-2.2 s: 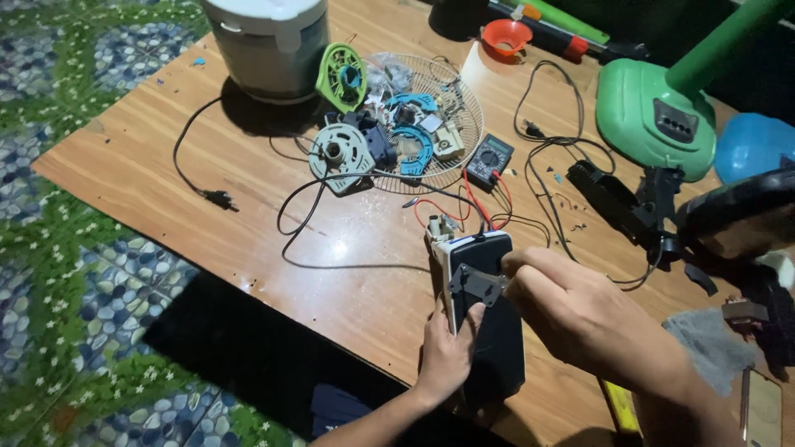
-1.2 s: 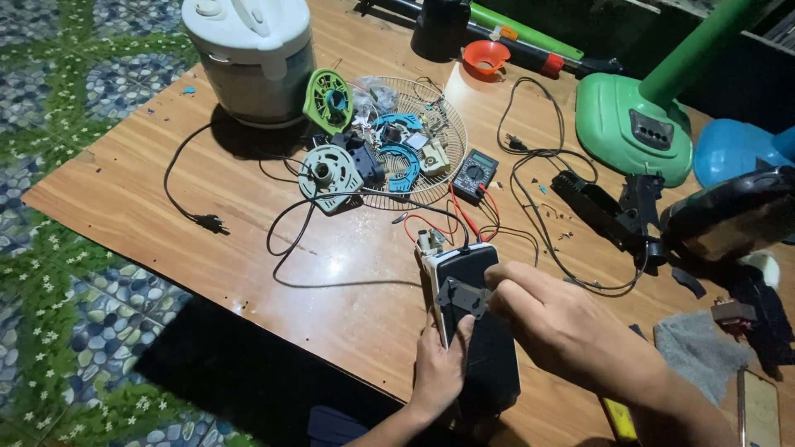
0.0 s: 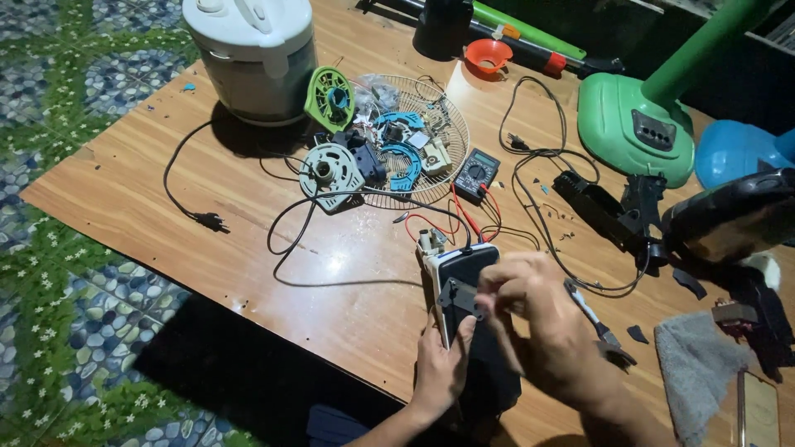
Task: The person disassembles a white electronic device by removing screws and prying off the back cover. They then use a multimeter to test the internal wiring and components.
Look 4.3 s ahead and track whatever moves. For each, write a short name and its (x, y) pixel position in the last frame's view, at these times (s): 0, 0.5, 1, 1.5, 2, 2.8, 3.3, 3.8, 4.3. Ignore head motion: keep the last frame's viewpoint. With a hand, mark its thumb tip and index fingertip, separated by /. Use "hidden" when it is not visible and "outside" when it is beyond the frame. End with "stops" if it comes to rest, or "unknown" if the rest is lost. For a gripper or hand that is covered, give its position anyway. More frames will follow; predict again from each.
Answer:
right hand: (477, 298)/(495, 291) (533, 296)/(525, 315) (555, 279)/(531, 289) (541, 290)/(528, 322) (547, 286)/(534, 286) (530, 272)/(520, 280) (544, 286)/(519, 301) (568, 269)/(535, 292) (574, 285)/(537, 313)

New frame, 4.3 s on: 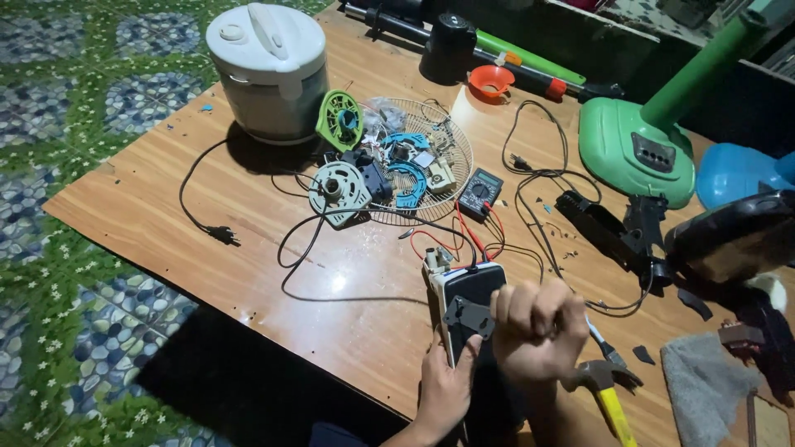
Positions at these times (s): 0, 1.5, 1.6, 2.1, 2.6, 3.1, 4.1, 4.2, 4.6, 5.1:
right hand: (578, 301)/(542, 328) (548, 337)/(530, 359) (521, 333)/(517, 355) (497, 336)/(509, 326) (526, 348)/(521, 326) (518, 339)/(517, 324) (522, 337)/(527, 305) (514, 333)/(521, 316) (516, 332)/(521, 318) (510, 336)/(519, 323)

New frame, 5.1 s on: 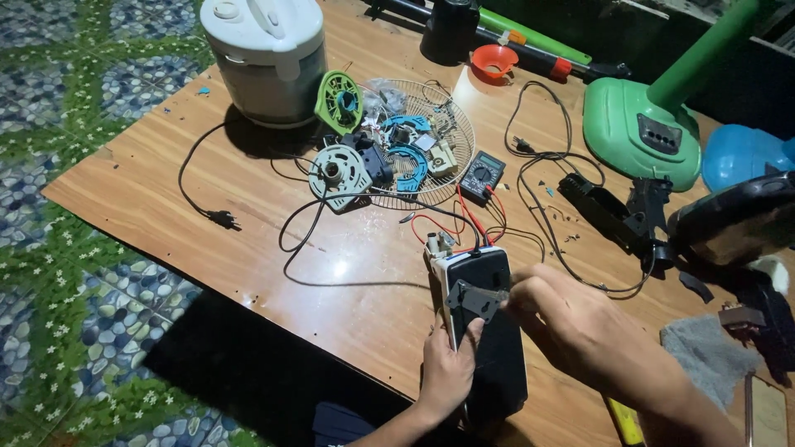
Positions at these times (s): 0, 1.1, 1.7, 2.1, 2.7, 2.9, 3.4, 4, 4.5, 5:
black back cover: (489, 333) (490, 335) (491, 336) (491, 336) (492, 338) (491, 338) (493, 334) (493, 337) (491, 355) (489, 339)
flat gray metal bracket: (475, 299) (475, 302) (477, 303) (478, 303) (480, 304) (477, 304) (478, 304) (480, 307) (495, 308) (510, 309)
small clear-handled screwdriver: (508, 297) (520, 295) hidden hidden hidden (509, 301) (516, 301) (536, 290) (545, 301) (553, 310)
right hand: (511, 316)/(520, 304) (512, 324)/(517, 284) (523, 326)/(517, 312) (520, 323)/(514, 311) (520, 315)/(520, 306) (518, 328)/(515, 307) (528, 324)/(522, 301) (532, 305)/(544, 273) (470, 296)/(476, 286) (529, 297)/(527, 281)

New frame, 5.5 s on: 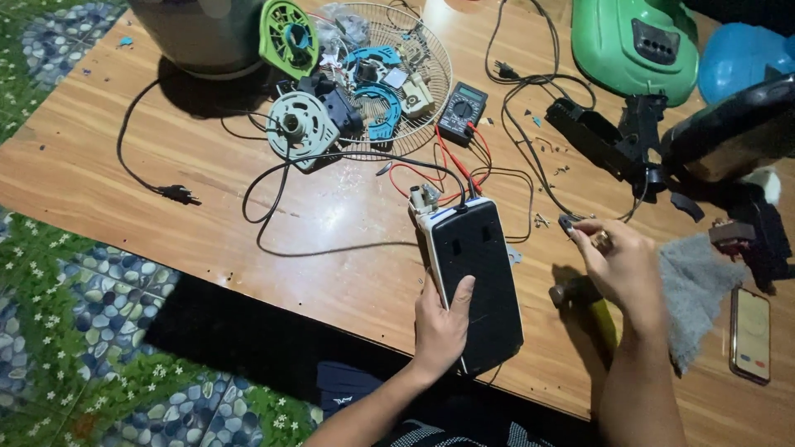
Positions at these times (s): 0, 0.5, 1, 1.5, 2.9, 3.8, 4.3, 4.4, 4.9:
white electronic device housing: (434, 267) (436, 266) (435, 266) (441, 263) (442, 262) (467, 276) (454, 277) (449, 277) (443, 275)
black back cover: (478, 287) (481, 287) (480, 285) (484, 282) (479, 266) (591, 282) (525, 252) (530, 241) (545, 222)
flat gray metal bracket: (513, 255) (513, 255) (515, 255) (541, 246) hidden (538, 251) stops
small clear-handled screwdriver: (599, 238) (580, 231) (532, 263) (564, 266) (510, 250) (540, 213) (554, 196) (552, 189) hidden
left hand: (470, 282)/(466, 276) (472, 282)/(468, 279) (470, 284)/(468, 280) (465, 289)/(469, 286) (429, 234)/(475, 243) (418, 252)/(455, 233) (404, 253)/(439, 231) (402, 253)/(438, 230) (387, 239)/(439, 235)
right hand: (576, 235)/(578, 227) (563, 231)/(566, 226) (513, 274)/(524, 252) (533, 270)/(538, 251) (457, 269)/(489, 230) (609, 268)/(638, 219) (514, 212)/(547, 197) (521, 203)/(539, 185) (557, 175)/(554, 179)

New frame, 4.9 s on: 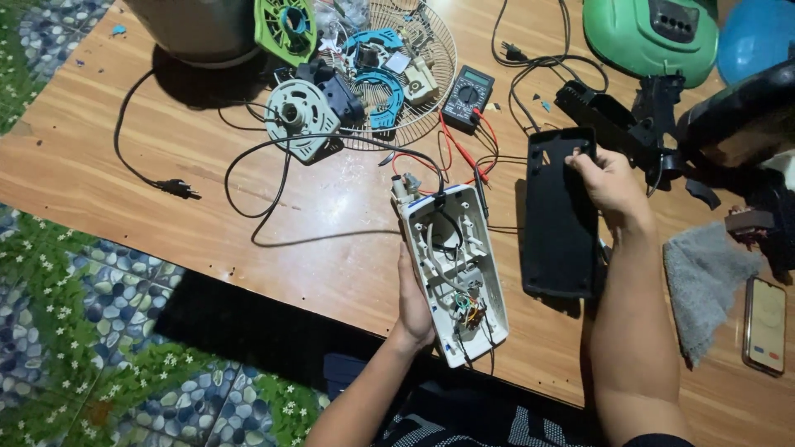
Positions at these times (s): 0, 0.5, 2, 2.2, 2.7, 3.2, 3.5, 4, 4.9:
white electronic device housing: (452, 272) (452, 268) (454, 268) (456, 269) (456, 268) (455, 269) (454, 273) (451, 262) (442, 254)
black back cover: (560, 214) (619, 213) (667, 274) (665, 277) (662, 280) (665, 287) (671, 292) stops
small clear-handled screwdriver: hidden hidden hidden hidden hidden hidden (558, 213) (552, 237) (552, 237)
left hand: (393, 236)/(448, 229) (398, 249)/(440, 224) (403, 252)/(441, 231) (403, 254)/(440, 230) (404, 252)/(439, 228) (403, 254)/(437, 231) (392, 247)/(441, 234) (395, 246)/(437, 227) (428, 279)/(420, 251)
right hand: (574, 162)/(570, 166) (656, 169)/(657, 176) (696, 223)/(711, 203) (678, 230)/(677, 198) (645, 243)/(643, 227) (645, 239)/(631, 217) (563, 232)/(554, 201) (501, 289)/(491, 255) (486, 333)/(498, 304)

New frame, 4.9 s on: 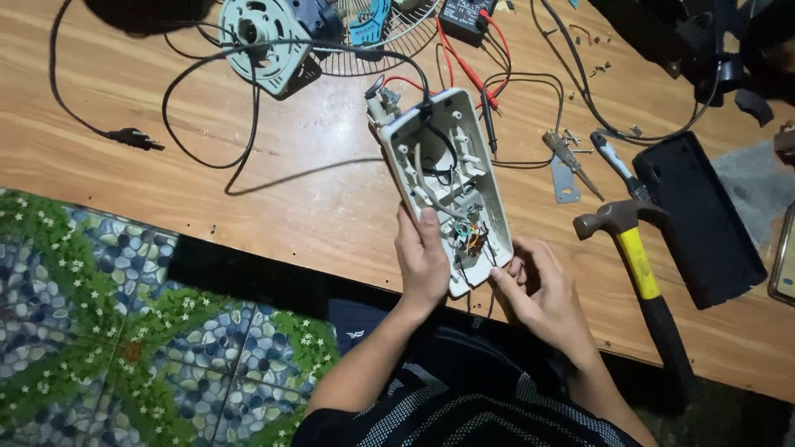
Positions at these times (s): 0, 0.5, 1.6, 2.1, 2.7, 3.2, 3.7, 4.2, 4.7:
white electronic device housing: (445, 187) (411, 169) (411, 164) (401, 172) stops
red multimeter probe: (472, 76) (472, 76) (472, 76) (472, 76) (482, 61) (519, 85) (523, 209) (491, 239) (451, 278)
black multimeter probe: (489, 127) (489, 127) (489, 127) (489, 127) (512, 134) (535, 142) (551, 255) (527, 299) (519, 247)
left hand: (429, 216)/(420, 184) (371, 197)/(379, 167) (380, 205)/(389, 183) (366, 227)/(365, 185) (357, 303)/(390, 292) (376, 284)/(397, 276) (465, 259)/(459, 238) (513, 245)/(502, 273) (481, 276)/(471, 286)
right hand: (493, 270)/(508, 240) (482, 228)/(479, 221) outside outside (498, 96)/(508, 95) (540, 118)/(548, 112) (552, 244)/(552, 227) (520, 306)/(522, 286) (531, 255)/(547, 248)

